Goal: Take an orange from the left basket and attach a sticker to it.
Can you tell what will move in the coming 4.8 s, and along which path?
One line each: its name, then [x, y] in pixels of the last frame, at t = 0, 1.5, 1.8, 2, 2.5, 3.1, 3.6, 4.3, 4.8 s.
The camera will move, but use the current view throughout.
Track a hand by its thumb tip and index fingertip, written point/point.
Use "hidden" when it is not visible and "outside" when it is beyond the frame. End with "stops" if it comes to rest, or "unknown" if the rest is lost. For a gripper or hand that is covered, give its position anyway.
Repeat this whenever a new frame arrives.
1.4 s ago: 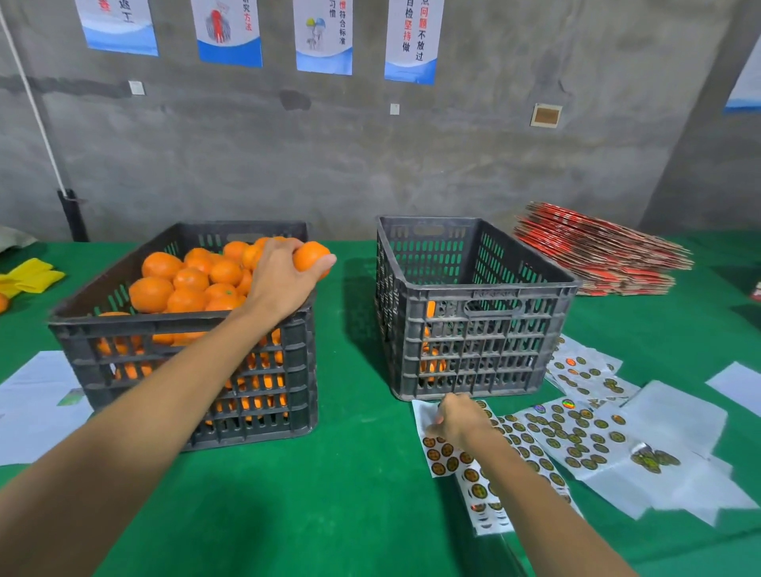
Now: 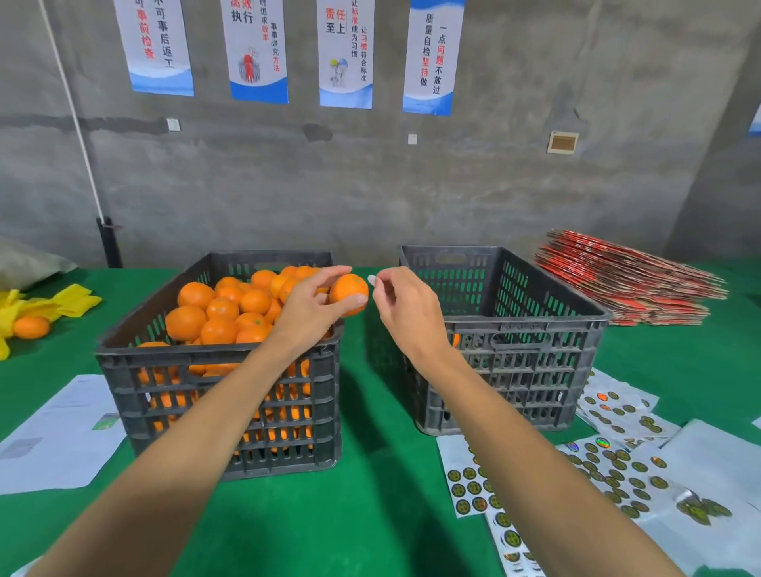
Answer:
orange: [153, 353] hidden [159, 340] [228, 279] [324, 296] [315, 292] [327, 299] stops
round sticker: hidden hidden hidden hidden hidden hidden [418, 368] [351, 283] [345, 289]
right hand: [378, 281]/[381, 283] [467, 312]/[478, 306] [463, 363]/[466, 367] [456, 450]/[457, 447] [454, 475]/[456, 474] [458, 475]/[456, 481] [424, 370]/[420, 376] [361, 283]/[356, 279] [352, 293]/[350, 289]

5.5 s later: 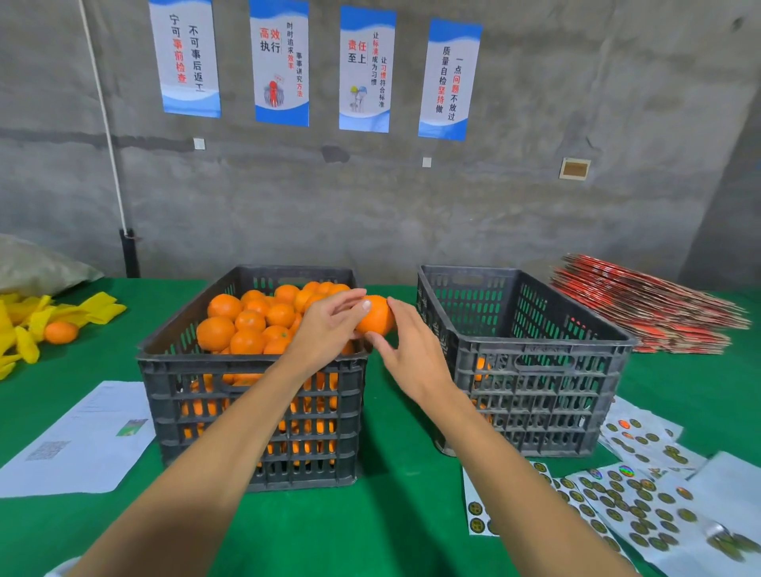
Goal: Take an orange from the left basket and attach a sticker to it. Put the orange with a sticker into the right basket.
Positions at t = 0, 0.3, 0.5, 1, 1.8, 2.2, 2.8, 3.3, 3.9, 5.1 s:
orange: [375, 315] [453, 299] [492, 320] hidden hidden hidden hidden hidden hidden hidden
orange: hidden hidden hidden hidden [257, 310] [344, 285] [388, 317] [384, 313] [381, 313] [378, 315]
left hand: [369, 306]/[366, 288] [360, 301]/[364, 291] [358, 302]/[363, 296] [324, 319]/[313, 310] [267, 324]/[251, 297] [356, 294]/[335, 265] [396, 334]/[386, 298] [392, 329]/[380, 292] [389, 324]/[372, 293] [382, 307]/[383, 293]
right hand: [370, 333]/[389, 298] [446, 311]/[469, 291] [483, 324]/[509, 309] [508, 330]/[503, 340] [486, 503]/[494, 498] [482, 486]/[494, 495] [492, 494]/[495, 494] [482, 505]/[471, 502] [455, 437]/[455, 439] [383, 313]/[392, 298]

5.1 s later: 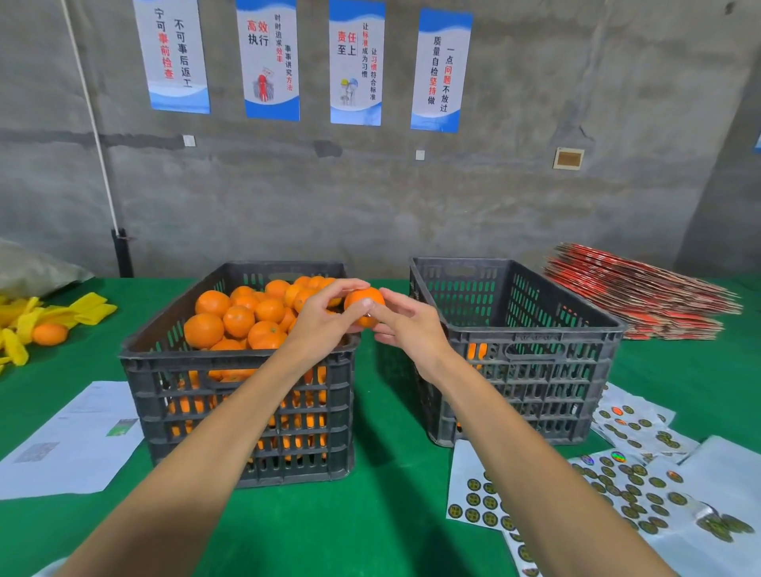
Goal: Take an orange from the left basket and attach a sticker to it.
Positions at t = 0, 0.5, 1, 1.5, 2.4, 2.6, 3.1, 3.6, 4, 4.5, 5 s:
orange: [365, 307] [389, 302] [479, 312] hidden hidden hidden hidden hidden hidden hidden hidden
orange: hidden hidden hidden hidden [364, 308] [356, 306] [354, 306] [365, 313] [379, 320] [381, 315] [469, 300]
round sticker: hidden hidden hidden hidden hidden hidden hidden [418, 351] [383, 306] [389, 309] [462, 301]
left hand: [368, 299]/[370, 285] [351, 286]/[357, 286] [230, 345]/[212, 325] [237, 357]/[219, 354] [387, 315]/[362, 290] [377, 310]/[353, 286] [375, 305]/[352, 287] [369, 295]/[380, 285] [380, 293]/[393, 292] [393, 305]/[383, 284] [252, 306]/[232, 289]
right hand: [370, 305]/[380, 290] [386, 305]/[394, 281] [470, 315]/[479, 292] [483, 334]/[481, 334] [474, 485]/[474, 486] [475, 481]/[473, 482] [477, 481]/[473, 482] [424, 351]/[421, 354] [391, 307]/[390, 308] [381, 320]/[388, 290] [455, 305]/[467, 285]

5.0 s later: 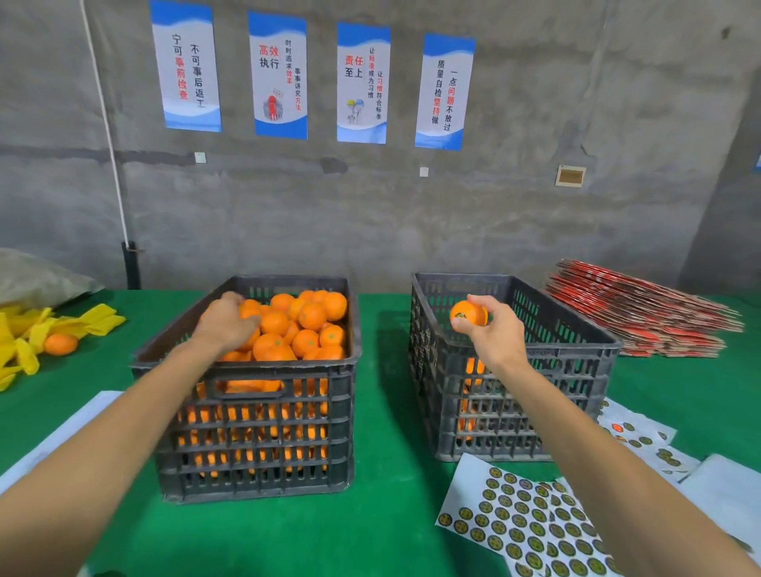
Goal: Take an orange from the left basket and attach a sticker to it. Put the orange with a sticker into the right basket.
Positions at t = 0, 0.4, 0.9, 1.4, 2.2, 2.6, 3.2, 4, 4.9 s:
orange: [467, 315] [473, 331] hidden hidden hidden hidden hidden hidden hidden
orange: hidden hidden hidden [346, 296] [377, 321] [365, 320] [361, 318] [355, 315] [355, 314]
left hand: [258, 319]/[239, 302] [304, 356]/[297, 339] [288, 363]/[288, 354] [360, 312]/[343, 282] [391, 334]/[373, 304] [379, 330]/[360, 301] [376, 329]/[355, 301] [370, 325]/[347, 300] [370, 325]/[346, 299]
right hand: [453, 320]/[465, 300] [473, 331]/[463, 319] [489, 344]/[474, 342] [438, 470]/[442, 466] [447, 525]/[450, 513] [444, 527]/[449, 516] [443, 516]/[448, 510] [449, 520]/[456, 517] [450, 518]/[449, 514]

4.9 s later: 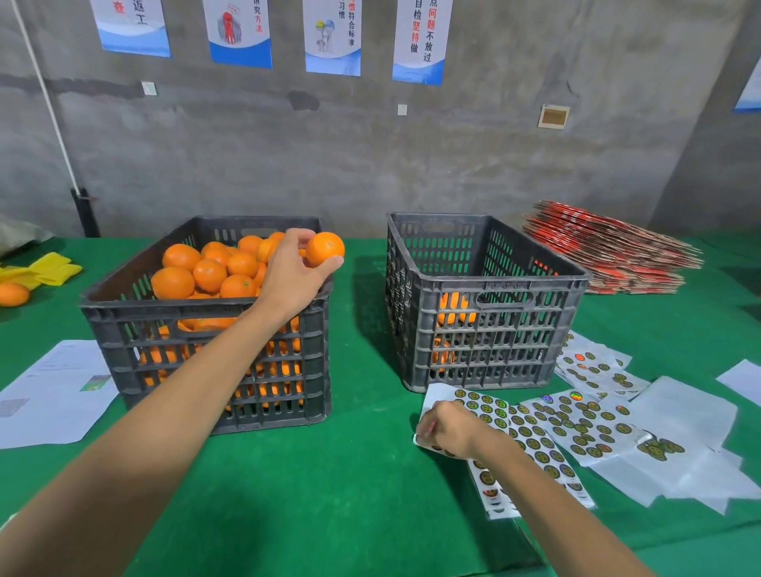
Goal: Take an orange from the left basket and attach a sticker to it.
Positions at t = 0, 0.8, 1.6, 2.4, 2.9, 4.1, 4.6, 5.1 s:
orange: [325, 249] [323, 249] [362, 264] [360, 265] [358, 251] hidden hidden hidden
small sticker sheet: [461, 422] [464, 423] [403, 392] [375, 424] stops
round sticker: hidden hidden [393, 338] [370, 261] [365, 248] hidden hidden hidden
left hand: [340, 259]/[314, 233] [340, 257]/[313, 234] [369, 265]/[364, 238] [355, 251]/[356, 236] [359, 242]/[355, 223] [285, 308]/[218, 320] unknown
right hand: [422, 440]/[422, 437] [426, 438]/[428, 429] [401, 334]/[402, 336] [378, 260]/[374, 260] [367, 249]/[372, 251] [411, 281]/[422, 278] [417, 277]/[422, 277] [418, 276]/[422, 288]

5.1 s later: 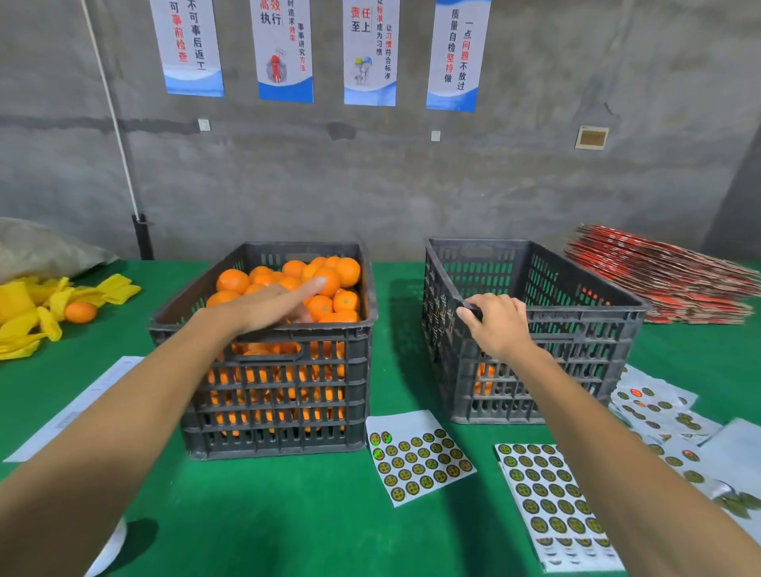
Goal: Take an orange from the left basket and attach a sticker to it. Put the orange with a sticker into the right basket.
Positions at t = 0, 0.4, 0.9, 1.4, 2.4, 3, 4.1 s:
orange: hidden hidden [294, 312] [296, 315] [306, 289] stops
left hand: [312, 290]/[290, 331] [291, 324]/[279, 305] [297, 323]/[299, 301] [303, 327]/[298, 299] [316, 301]/[310, 269] stops
right hand: [462, 303]/[466, 315] [463, 306]/[467, 304] [394, 418]/[392, 420] [395, 434]/[394, 441] [362, 447]/[378, 446] [377, 442]/[380, 447] [396, 455]/[413, 455]

